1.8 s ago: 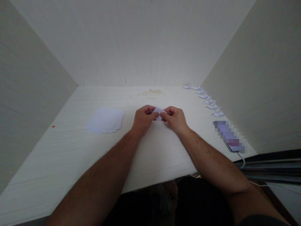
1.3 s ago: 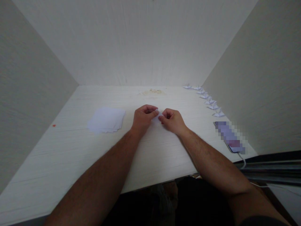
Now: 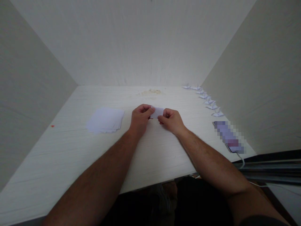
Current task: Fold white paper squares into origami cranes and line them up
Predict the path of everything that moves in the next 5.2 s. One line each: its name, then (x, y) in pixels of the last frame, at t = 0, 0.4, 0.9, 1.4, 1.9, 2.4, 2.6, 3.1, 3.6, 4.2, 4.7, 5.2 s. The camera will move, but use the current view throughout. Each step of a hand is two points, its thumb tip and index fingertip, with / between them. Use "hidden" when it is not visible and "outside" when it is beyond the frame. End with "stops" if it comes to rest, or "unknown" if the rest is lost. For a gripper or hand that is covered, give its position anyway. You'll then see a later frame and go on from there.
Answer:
left hand: (155, 109)/(152, 110) (157, 110)/(154, 112) (164, 115)/(156, 120) (160, 112)/(157, 116) (161, 114)/(158, 116) (161, 114)/(156, 118) (161, 114)/(158, 116) (156, 107)/(156, 113) (159, 113)/(156, 117) (160, 111)/(156, 112) (160, 113)/(156, 110) (161, 113)/(157, 111)
right hand: (158, 117)/(163, 120) (158, 118)/(163, 121) (161, 112)/(163, 116) (160, 112)/(164, 116) (161, 112)/(164, 114) (161, 113)/(164, 116) (161, 113)/(164, 118) (161, 112)/(164, 116) (160, 112)/(163, 115) (164, 109)/(163, 110) (163, 110)/(164, 109) (162, 110)/(165, 104)

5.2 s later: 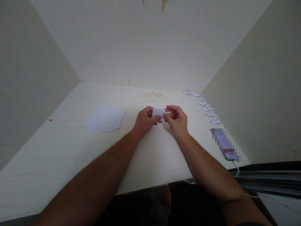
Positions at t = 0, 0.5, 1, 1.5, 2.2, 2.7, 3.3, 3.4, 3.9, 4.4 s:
right hand: (164, 114)/(167, 108) (163, 114)/(168, 113) (162, 114)/(165, 114) (162, 114)/(164, 116) (162, 114)/(164, 117) (162, 114)/(164, 118) (162, 115)/(164, 117) (162, 115)/(164, 118) (162, 115)/(164, 118) (159, 116)/(163, 121)

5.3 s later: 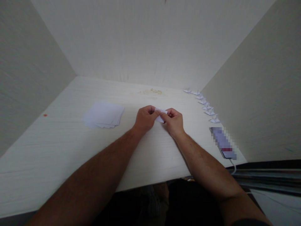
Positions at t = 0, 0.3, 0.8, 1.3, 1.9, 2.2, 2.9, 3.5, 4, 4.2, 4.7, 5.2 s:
folded white origami paper: (160, 116) (161, 118) (160, 117) (158, 115) (163, 109) (163, 109) (159, 114) (160, 115) stops
left hand: (160, 111)/(157, 115) (162, 114)/(157, 118) (159, 112)/(155, 116) (157, 111)/(155, 114) (163, 112)/(156, 116) (162, 112)/(154, 116) (159, 109)/(155, 113) (160, 112)/(157, 114) (155, 114)/(156, 117) (154, 113)/(155, 116) (156, 113)/(156, 115) (157, 113)/(157, 115)

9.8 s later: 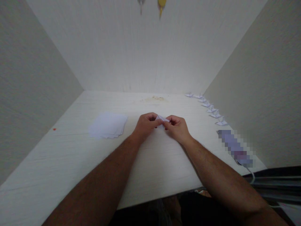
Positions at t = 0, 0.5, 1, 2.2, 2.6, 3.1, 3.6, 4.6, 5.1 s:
right hand: (162, 122)/(164, 124) (163, 121)/(164, 124) (163, 123)/(165, 126) (161, 120)/(163, 125) (162, 121)/(164, 125) (161, 121)/(163, 125) (162, 120)/(165, 125) (164, 120)/(166, 123) (167, 117)/(167, 115)

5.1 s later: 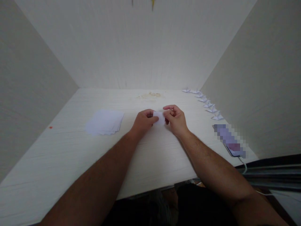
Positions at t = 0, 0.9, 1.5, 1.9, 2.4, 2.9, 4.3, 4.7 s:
right hand: (163, 113)/(163, 111) (159, 116)/(159, 116) (159, 115)/(162, 117) (159, 115)/(163, 115) (159, 116)/(163, 115) (160, 115)/(163, 116) (158, 116)/(160, 117) (157, 114)/(162, 117)

